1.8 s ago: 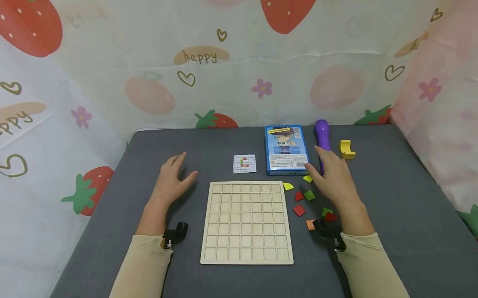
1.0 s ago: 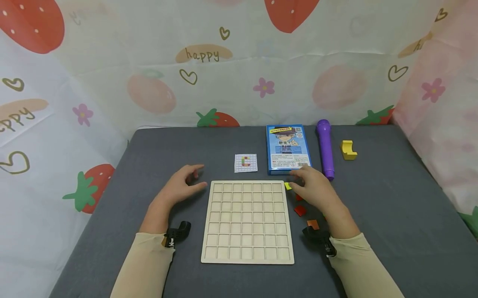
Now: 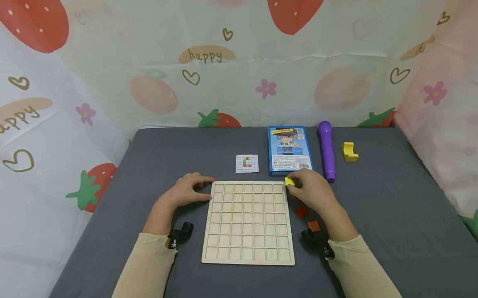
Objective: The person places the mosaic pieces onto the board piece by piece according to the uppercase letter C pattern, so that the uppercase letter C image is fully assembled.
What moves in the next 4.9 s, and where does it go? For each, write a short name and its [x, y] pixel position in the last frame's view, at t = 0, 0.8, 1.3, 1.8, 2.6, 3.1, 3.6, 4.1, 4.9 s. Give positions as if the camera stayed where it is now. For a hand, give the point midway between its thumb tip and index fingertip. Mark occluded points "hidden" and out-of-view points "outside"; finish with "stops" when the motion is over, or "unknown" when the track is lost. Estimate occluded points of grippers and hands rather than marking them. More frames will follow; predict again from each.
yellow quarter-circle tile: [289, 181] [273, 182] [260, 192] [258, 196] stops
red square tile: [301, 212] [301, 212] [301, 212] [301, 212] [301, 212] [301, 212] [301, 212] [301, 211] [293, 195]
right hand: [282, 181] [266, 182] [255, 192] [253, 194] [255, 187] [282, 179] [294, 201] [295, 208] [288, 193]

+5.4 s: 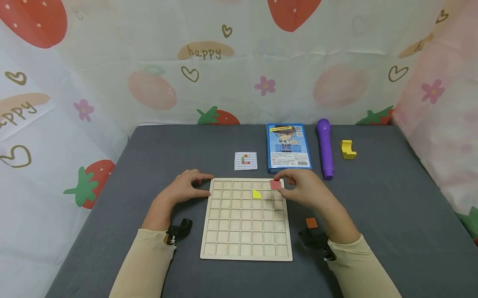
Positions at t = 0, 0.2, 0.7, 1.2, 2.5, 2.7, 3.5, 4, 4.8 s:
red square tile: [276, 185] [268, 182] [253, 182] [246, 194] stops
right hand: [271, 183] [264, 181] [250, 182] [243, 191] [259, 177] [266, 173] [299, 166] [304, 176] [305, 176]

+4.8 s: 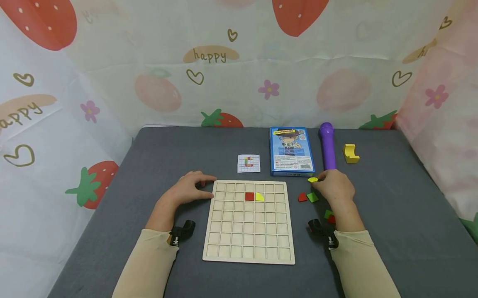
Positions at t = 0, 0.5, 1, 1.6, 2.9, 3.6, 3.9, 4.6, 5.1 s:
yellow quarter-circle tile: [313, 180] [314, 172] [291, 170] [256, 179] [239, 197] stops
right hand: [308, 179] [310, 171] [289, 171] [254, 178] [239, 196] [248, 190] [259, 184] [293, 183] [306, 194]

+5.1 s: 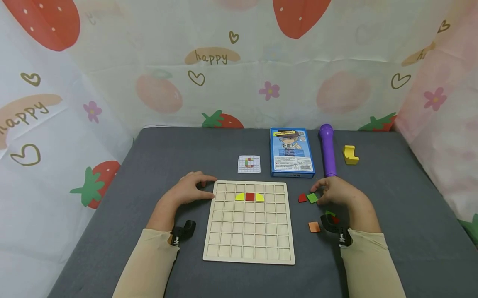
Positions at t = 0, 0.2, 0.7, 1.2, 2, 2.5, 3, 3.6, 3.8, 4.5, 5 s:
green square tile: [312, 198] [312, 198] [312, 190] [308, 174] [274, 178] [248, 194] [240, 208] stops
right hand: [305, 195] [306, 195] [307, 187] [304, 174] [271, 179] [248, 194] [240, 204] [238, 205] [237, 203] [243, 193] [271, 191]

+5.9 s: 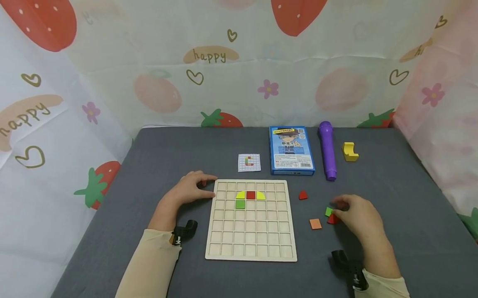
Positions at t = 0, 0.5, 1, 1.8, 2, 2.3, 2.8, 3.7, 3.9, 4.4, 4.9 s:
green square tile: [329, 212] [329, 211] [325, 195] [284, 184] [269, 188] [249, 201] [240, 215] stops
right hand: [322, 204] [318, 209] [312, 193] [276, 184] [261, 187] [243, 199] [235, 213] [235, 213] [234, 213] [240, 205] [274, 184]

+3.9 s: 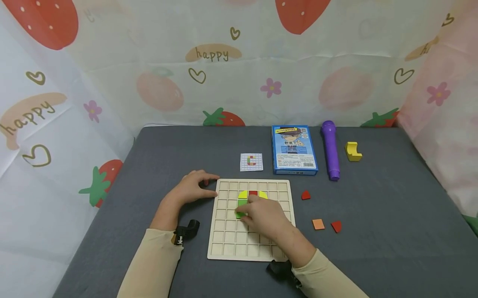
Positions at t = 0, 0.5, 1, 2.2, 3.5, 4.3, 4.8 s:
red quarter-circle tile: [305, 195] [305, 195] hidden [306, 183] [245, 218] [241, 224] [242, 224]
right hand: [236, 212] [242, 205] [276, 184] [299, 186] [244, 217] [241, 225] [240, 222]

